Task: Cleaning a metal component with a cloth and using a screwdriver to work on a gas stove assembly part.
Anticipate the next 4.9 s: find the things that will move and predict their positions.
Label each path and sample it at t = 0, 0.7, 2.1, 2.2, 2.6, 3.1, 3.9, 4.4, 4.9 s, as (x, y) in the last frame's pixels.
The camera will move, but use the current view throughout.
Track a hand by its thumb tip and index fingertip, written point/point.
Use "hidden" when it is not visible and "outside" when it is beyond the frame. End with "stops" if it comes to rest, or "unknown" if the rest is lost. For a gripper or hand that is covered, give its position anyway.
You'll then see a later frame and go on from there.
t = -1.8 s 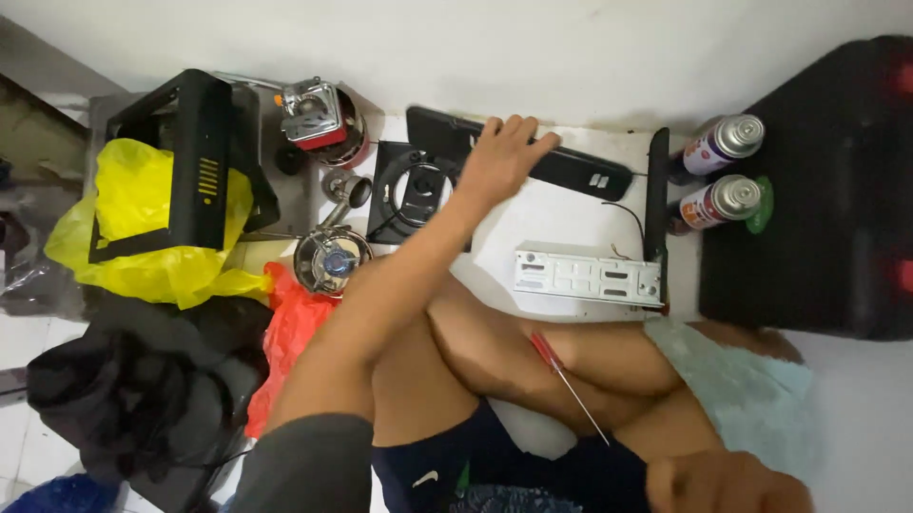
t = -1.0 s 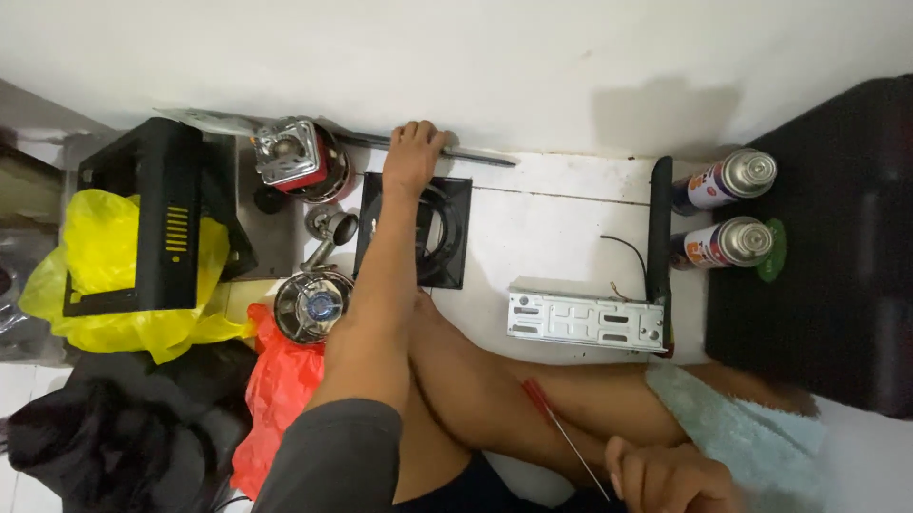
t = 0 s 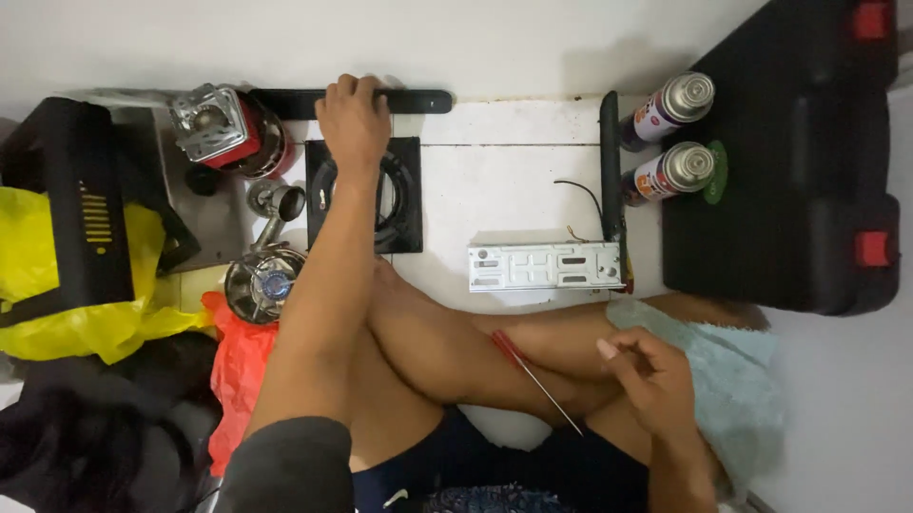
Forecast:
long black stove cover panel: (342, 103) (364, 110) stops
black OMICKO panel with metal bracket: (612, 190) (642, 188) (587, 192) (585, 197) (583, 204) stops
red-handled screwdriver: (531, 373) (531, 373) (545, 360) (550, 357) (602, 346) (575, 362) (599, 332) (610, 320) (640, 308)
left hand: (378, 101)/(375, 87) (658, 295)/(658, 219) (568, 288)/(581, 224) (566, 292)/(580, 226) (579, 303)/(585, 285) (592, 394)/(588, 385) (554, 297)/(557, 265) (520, 255)/(523, 243) (570, 248)/(572, 230)
right hand: (606, 352)/(604, 351) outside (576, 389)/(572, 389) (584, 387)/(578, 389) (583, 387)/(583, 380) (574, 391)/(578, 372) (638, 343)/(628, 337) (655, 340)/(645, 325) (691, 338)/(676, 320)

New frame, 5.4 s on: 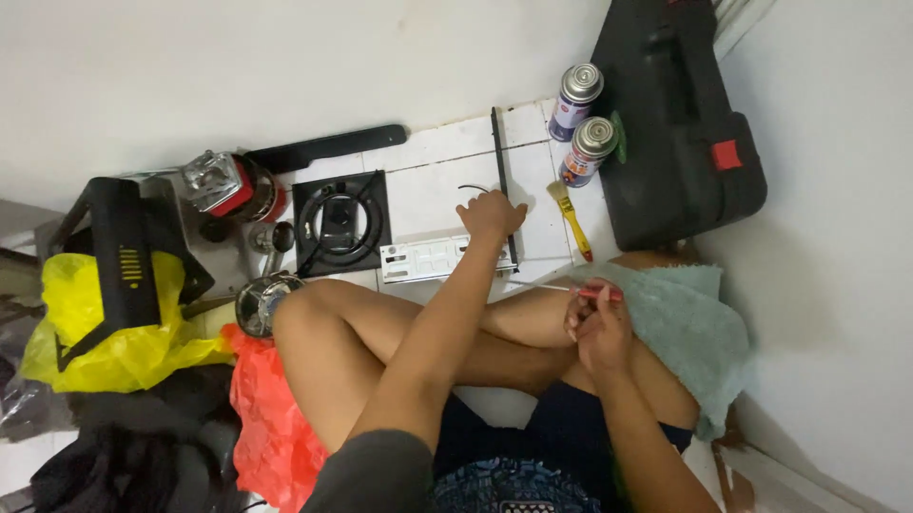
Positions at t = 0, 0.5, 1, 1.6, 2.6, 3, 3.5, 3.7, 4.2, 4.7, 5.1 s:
black OMICKO panel with metal bracket: (504, 188) (500, 175) (439, 152) (401, 206) (414, 253) (411, 258) (413, 253) stops
red-handled screwdriver: (566, 289) (562, 294) (560, 299) (559, 297) (552, 301) (558, 300) (612, 299) (596, 269) (528, 238) (511, 233) (508, 234)
left hand: (520, 209)/(502, 211) (507, 209)/(499, 210) (473, 188)/(472, 191) (430, 204)/(433, 202) (442, 257)/(447, 258) (445, 266)/(451, 268) (498, 297)/(459, 228) (497, 288)/(466, 221) (506, 282)/(475, 229) (505, 276)/(477, 223) (506, 276)/(476, 221)
right hand: (609, 288)/(590, 283) (621, 286)/(589, 279) (625, 286)/(593, 283) (620, 283)/(589, 282) (613, 285)/(582, 283) (619, 288)/(589, 285) (692, 299)/(657, 287) (669, 266)/(645, 254) (539, 227)/(540, 222) (521, 227)/(524, 221) (517, 226)/(518, 224)

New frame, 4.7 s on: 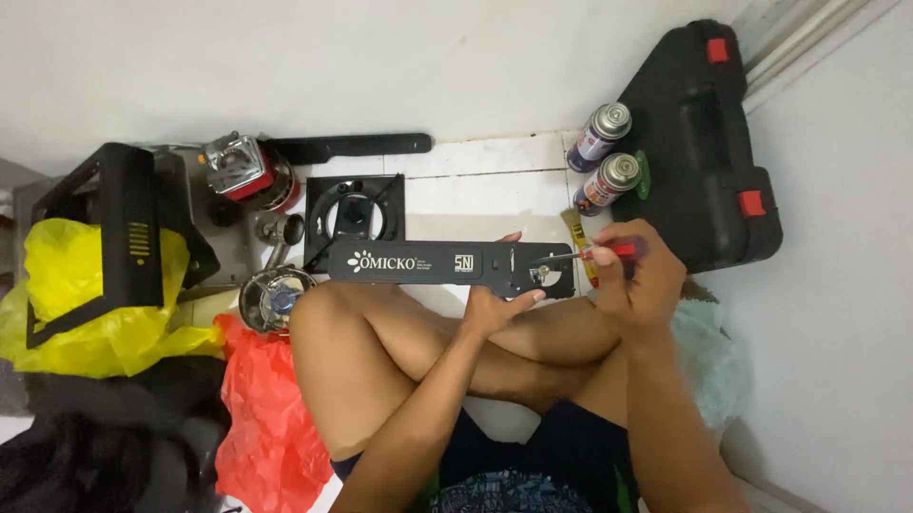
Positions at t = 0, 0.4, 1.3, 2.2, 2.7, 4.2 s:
red-handled screwdriver: (585, 254) (583, 254) (584, 249) (569, 238) (576, 241) (566, 231)
right hand: (601, 248)/(594, 243) (598, 247)/(590, 245) (597, 241)/(589, 238) (580, 220)/(568, 208) (601, 236)/(586, 220) (614, 203)/(578, 207)

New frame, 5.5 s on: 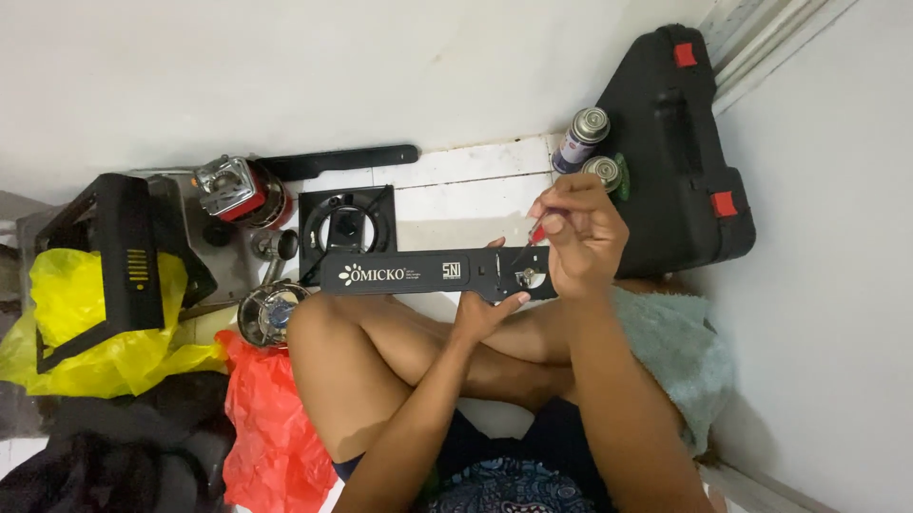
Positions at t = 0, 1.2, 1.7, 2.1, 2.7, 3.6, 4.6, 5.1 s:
right hand: (548, 213)/(548, 203) (559, 221)/(541, 221) (567, 239)/(566, 225) (556, 211)/(529, 217) (562, 229)/(570, 220) (589, 235)/(562, 215) (572, 211)/(570, 203) (575, 212)/(578, 192)

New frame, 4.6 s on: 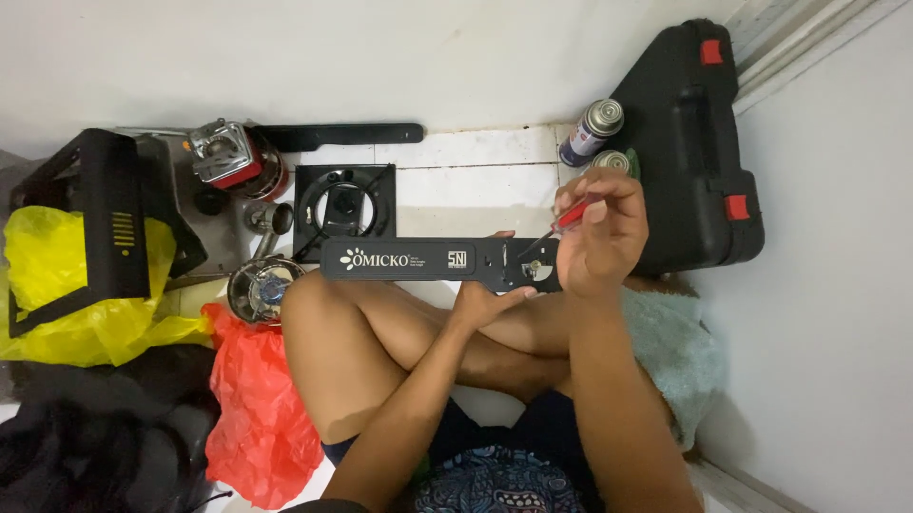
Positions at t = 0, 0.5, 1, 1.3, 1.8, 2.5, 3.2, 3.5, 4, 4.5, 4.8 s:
red-handled screwdriver: (559, 225) (559, 224) (556, 221) (566, 221) (580, 223) (591, 233) (555, 243) stops
left hand: (537, 294)/(510, 239) (535, 294)/(509, 238) (536, 294)/(509, 239) (535, 294)/(509, 239) (534, 293)/(509, 238) (536, 294)/(499, 237) (534, 302)/(502, 243) (523, 314)/(499, 269) (468, 294)/(475, 297) (476, 284)/(484, 301) (479, 295)/(481, 302)
right hand: (599, 200)/(595, 192) (602, 201)/(605, 180) (601, 194)/(580, 175) (626, 194)/(600, 169) (659, 196)/(635, 169) (670, 208)/(652, 193) (632, 215)/(605, 202) stops

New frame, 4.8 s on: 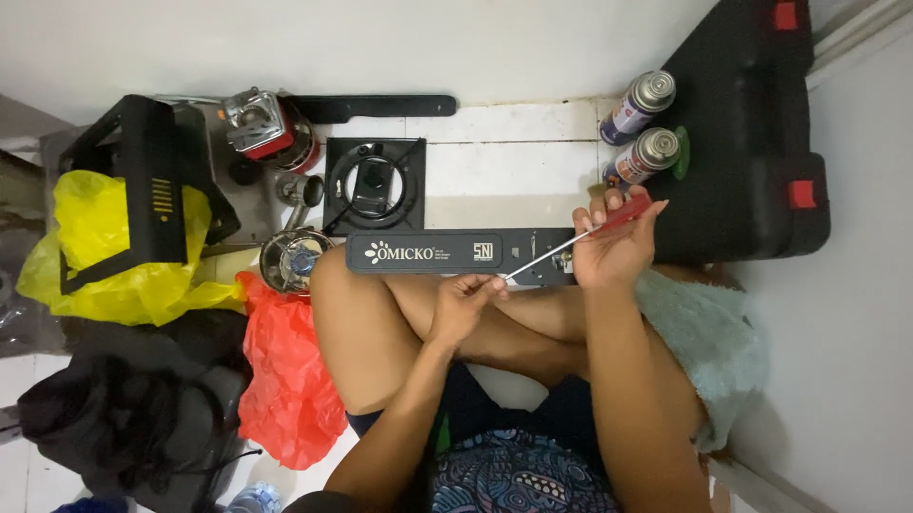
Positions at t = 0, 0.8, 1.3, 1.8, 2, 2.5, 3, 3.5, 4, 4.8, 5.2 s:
red-handled screwdriver: (585, 235) (577, 245) (575, 246) (577, 239) (573, 237) (568, 234) (577, 241) (593, 241) (587, 246) (687, 238) (679, 235)
left hand: (501, 280)/(502, 287) (484, 223)/(486, 228) (427, 204)/(423, 203) (400, 176)/(397, 174) (404, 174)/(404, 174) (404, 186)/(404, 182) (389, 139)/(395, 140) (518, 351)/(520, 330) (577, 289)/(544, 245) (558, 266)/(541, 226) (560, 267)/(541, 231)
right hand: (668, 202)/(637, 190) (651, 204)/(639, 197) (643, 199)/(631, 192) (627, 181)/(613, 175) (615, 185)/(600, 182) (610, 174)/(595, 170) (618, 177)/(605, 174) (656, 186)/(643, 178) (664, 197)/(644, 191) (822, 230)/(766, 197) (798, 231)/(743, 199)

